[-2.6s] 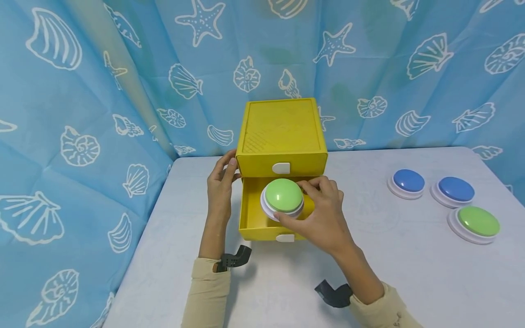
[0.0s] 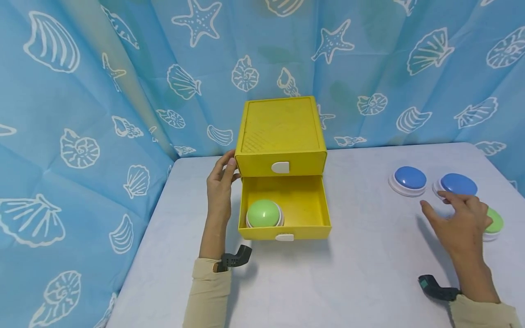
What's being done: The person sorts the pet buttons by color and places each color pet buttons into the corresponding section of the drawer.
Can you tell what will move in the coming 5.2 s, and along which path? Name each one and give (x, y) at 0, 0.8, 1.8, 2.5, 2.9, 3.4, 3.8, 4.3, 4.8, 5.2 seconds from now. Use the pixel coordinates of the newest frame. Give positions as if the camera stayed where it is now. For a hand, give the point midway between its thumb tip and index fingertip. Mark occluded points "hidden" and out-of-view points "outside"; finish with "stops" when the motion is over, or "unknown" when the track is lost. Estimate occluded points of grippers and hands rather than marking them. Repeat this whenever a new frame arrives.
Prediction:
green pet button: (493, 221) (481, 219) (446, 208) (386, 202) (370, 199) (346, 197) (319, 199) (303, 200) stops
right hand: (428, 198) (483, 218) (452, 209) (388, 202) (372, 200) (348, 197) (323, 199) (310, 201) (313, 202) (303, 241)

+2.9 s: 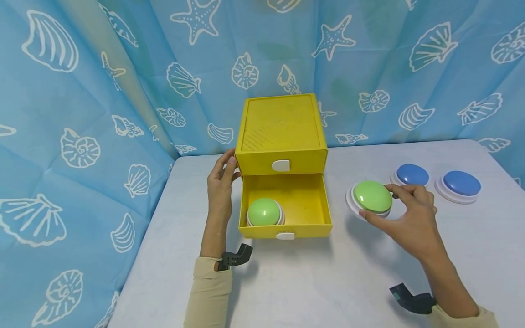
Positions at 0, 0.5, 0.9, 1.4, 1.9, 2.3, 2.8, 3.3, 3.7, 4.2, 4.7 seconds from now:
green pet button: (371, 199) (346, 196) (319, 199) (303, 200) (298, 207) stops
right hand: (374, 199) (349, 195) (324, 197) (311, 199) (314, 201) (304, 240) (296, 241) (296, 236) (295, 232) (295, 229) (295, 227)

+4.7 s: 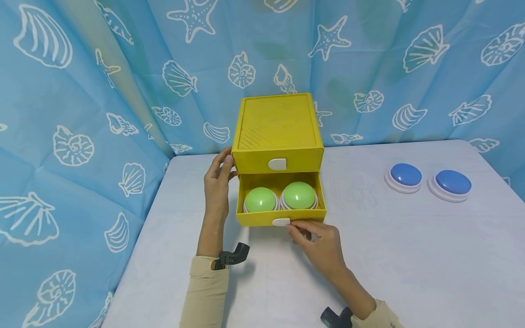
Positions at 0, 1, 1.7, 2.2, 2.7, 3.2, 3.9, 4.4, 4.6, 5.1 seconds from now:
yellow drawer with white handle: (281, 202) (279, 199) (279, 195) (279, 191) (279, 190) (279, 191) (279, 189) (279, 188) stops
right hand: (292, 226) (290, 217) (290, 209) (289, 204) (289, 200) (289, 200) (288, 198) (287, 196) (287, 195) (288, 191)

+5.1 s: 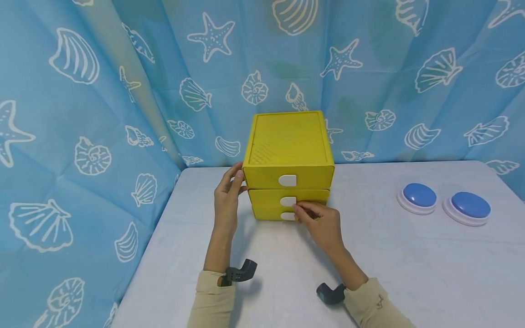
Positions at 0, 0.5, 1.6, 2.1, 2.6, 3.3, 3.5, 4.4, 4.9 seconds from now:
yellow drawer with white handle: (288, 215) (288, 215) (289, 218) (290, 223) (290, 229) (290, 239) (291, 240) (292, 247) (292, 247)
right hand: (297, 206) (296, 214) (298, 224) (299, 236) (300, 245) (301, 265) (302, 267) (350, 247) (416, 208)

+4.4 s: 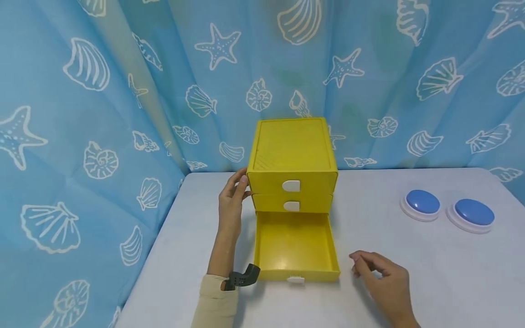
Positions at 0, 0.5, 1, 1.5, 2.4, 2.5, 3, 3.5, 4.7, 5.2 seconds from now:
blue pet button: (422, 204) (422, 204) (423, 206) (422, 206) (362, 211) (359, 212) (343, 221) (315, 229) (276, 257) (276, 257)
right hand: (353, 252) (419, 214) (424, 209) (425, 208) (366, 213) (361, 214) (347, 222) (319, 228) (292, 236) (351, 224)

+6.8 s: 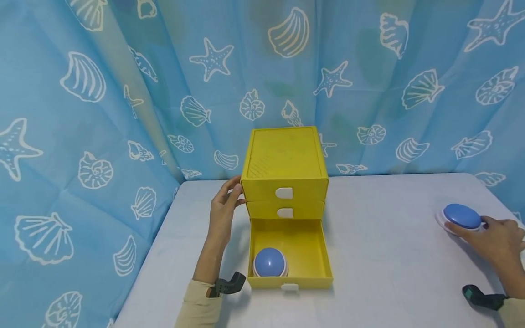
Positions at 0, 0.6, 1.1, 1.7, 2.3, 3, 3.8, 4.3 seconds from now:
blue pet button: (461, 219) (430, 217) (395, 224) (355, 235) (321, 247) (307, 260) stops
right hand: (467, 221) (434, 218) (398, 225) (357, 236) (324, 245) (316, 246) (306, 288) (300, 284)

